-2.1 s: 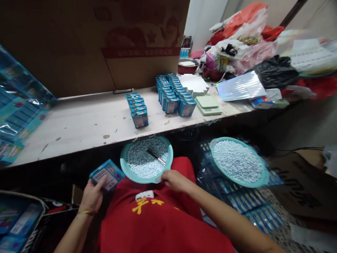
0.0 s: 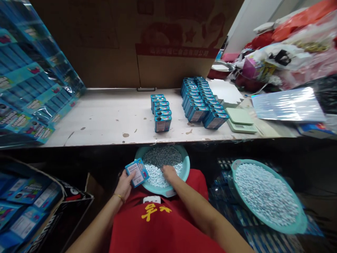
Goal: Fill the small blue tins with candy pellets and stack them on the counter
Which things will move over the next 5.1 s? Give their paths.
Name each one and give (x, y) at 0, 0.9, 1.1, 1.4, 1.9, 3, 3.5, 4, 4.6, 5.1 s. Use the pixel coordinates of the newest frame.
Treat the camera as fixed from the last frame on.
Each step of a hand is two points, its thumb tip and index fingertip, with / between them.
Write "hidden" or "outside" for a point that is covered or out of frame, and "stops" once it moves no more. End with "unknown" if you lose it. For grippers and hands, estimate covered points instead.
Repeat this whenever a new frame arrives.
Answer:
small blue tin: (137, 172) (146, 164) (147, 165) (148, 165) (140, 162) (145, 165) (142, 165) (139, 164) (145, 166) (143, 168)
metal scoop: (160, 167) (163, 163) (161, 163) (159, 162) hidden (156, 164) (167, 162) (165, 174) (157, 167) (158, 167)
left hand: (137, 171)/(134, 167) (150, 168)/(150, 159) (151, 169)/(151, 160) (150, 169)/(150, 160) (141, 167)/(137, 160) (147, 168)/(146, 160) (140, 171)/(139, 162) (139, 169)/(135, 162) (146, 170)/(145, 162) (143, 172)/(142, 164)
right hand: (165, 172)/(162, 173) (175, 161)/(171, 164) (172, 159)/(168, 161) (170, 159)/(168, 159) unknown

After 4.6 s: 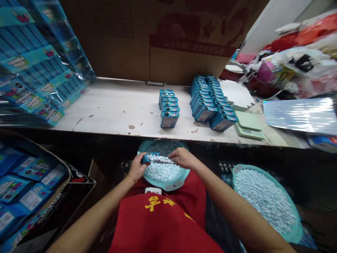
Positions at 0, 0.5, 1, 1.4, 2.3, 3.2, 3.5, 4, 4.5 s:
small blue tin: (148, 158) (146, 160) (168, 133) (168, 152) (159, 153) (158, 131) (175, 125) (183, 130) (183, 128)
metal scoop: (162, 160) (163, 160) (163, 163) (163, 164) (162, 172) (163, 173) (163, 172) (163, 173) (168, 171)
left hand: (149, 162)/(148, 154) (146, 164)/(145, 156) (166, 138)/(164, 130) (170, 138)/(170, 132) (156, 156)/(153, 154) (154, 130)/(148, 120) (178, 132)/(169, 118) (183, 138)/(181, 125) (183, 137)/(181, 128)
right hand: (173, 160)/(169, 163) (176, 159)/(171, 163) (169, 170)/(163, 167) (174, 162)/(168, 161) (174, 172)/(169, 172) (174, 173)/(170, 173) (174, 173)/(170, 173) (174, 174)/(170, 174) (191, 132)/(190, 132)

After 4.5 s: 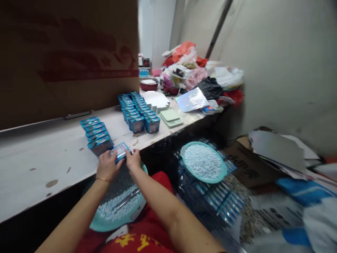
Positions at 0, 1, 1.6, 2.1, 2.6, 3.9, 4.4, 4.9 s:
small blue tin: (121, 151) (111, 155) (113, 155) (123, 127) (122, 122) hidden hidden (122, 119)
row of small blue tins: (96, 135) (97, 136) (99, 137) (115, 115) (118, 111) stops
left hand: (123, 160)/(118, 152) (107, 159)/(88, 147) (107, 152)/(92, 141) (117, 126)/(109, 116) (117, 130)/(111, 122) unknown
right hand: (128, 151)/(131, 150) (116, 157)/(110, 147) (77, 135)/(77, 126) (105, 109)/(102, 105) (105, 106)/(106, 100) unknown

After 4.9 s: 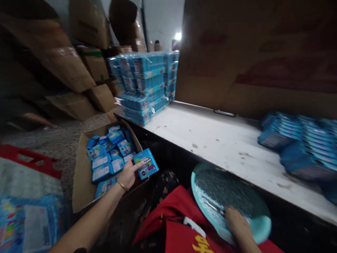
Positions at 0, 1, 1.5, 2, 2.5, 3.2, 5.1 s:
metal scoop: (215, 207) (222, 205) (226, 204) (242, 187) (245, 187) hidden (221, 199)
small blue tin: (145, 164) (182, 195) (201, 180) (209, 177) (212, 183) (206, 173) (204, 175)
left hand: (144, 162)/(141, 155) (176, 199)/(182, 187) (200, 180)/(198, 172) (209, 182)/(212, 174) (211, 187)/(216, 180) (203, 178)/(203, 169) (201, 180)/(202, 171)
right hand: (231, 215)/(224, 215) (223, 209)/(219, 207) (230, 213)/(225, 215) (245, 196)/(240, 198) (242, 190)/(236, 189) unknown

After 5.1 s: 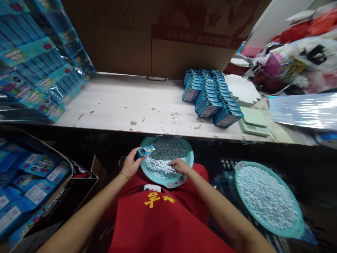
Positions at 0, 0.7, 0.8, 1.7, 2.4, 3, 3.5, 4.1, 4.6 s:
metal scoop: (160, 165) (160, 156) (161, 156) hidden (159, 156) (171, 156) (162, 162) (160, 166) (164, 171)
small blue tin: (145, 151) (151, 155) (152, 155) (145, 152) (148, 156) (148, 150) (157, 112) stops
small blue tin: hidden hidden hidden hidden hidden hidden hidden (43, 211) (51, 198)
left hand: (143, 157)/(143, 148) (151, 159)/(153, 151) (150, 159)/(153, 151) (142, 159)/(141, 150) (148, 160)/(150, 152) (140, 155)/(148, 147) (153, 114)/(153, 105) (57, 187)/(46, 184) (53, 188)/(51, 184)
right hand: (174, 168)/(167, 166) (170, 154)/(167, 153) (170, 154)/(167, 153) unknown

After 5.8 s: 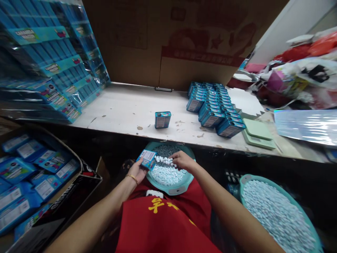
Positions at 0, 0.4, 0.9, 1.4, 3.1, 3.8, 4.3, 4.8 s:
metal scoop: (165, 162) (161, 154) (164, 162) (178, 154) (165, 155) (166, 174) (166, 158) (165, 158)
small blue tin: (147, 160) (149, 158) (159, 158) (152, 158) (153, 156) (148, 155) (149, 156) (149, 158)
left hand: (144, 158)/(146, 155) (147, 160)/(147, 159) (155, 167)/(156, 155) (152, 163)/(151, 156) (155, 160)/(154, 152) (149, 158)/(146, 152) (152, 160)/(150, 153) (151, 162)/(150, 154)
right hand: (174, 163)/(166, 162) (168, 153)/(163, 153) (172, 155)/(167, 157) (189, 156)/(182, 157) (178, 155)/(174, 155) (171, 175)/(166, 174) (179, 161)/(171, 159) (176, 157)/(172, 158)

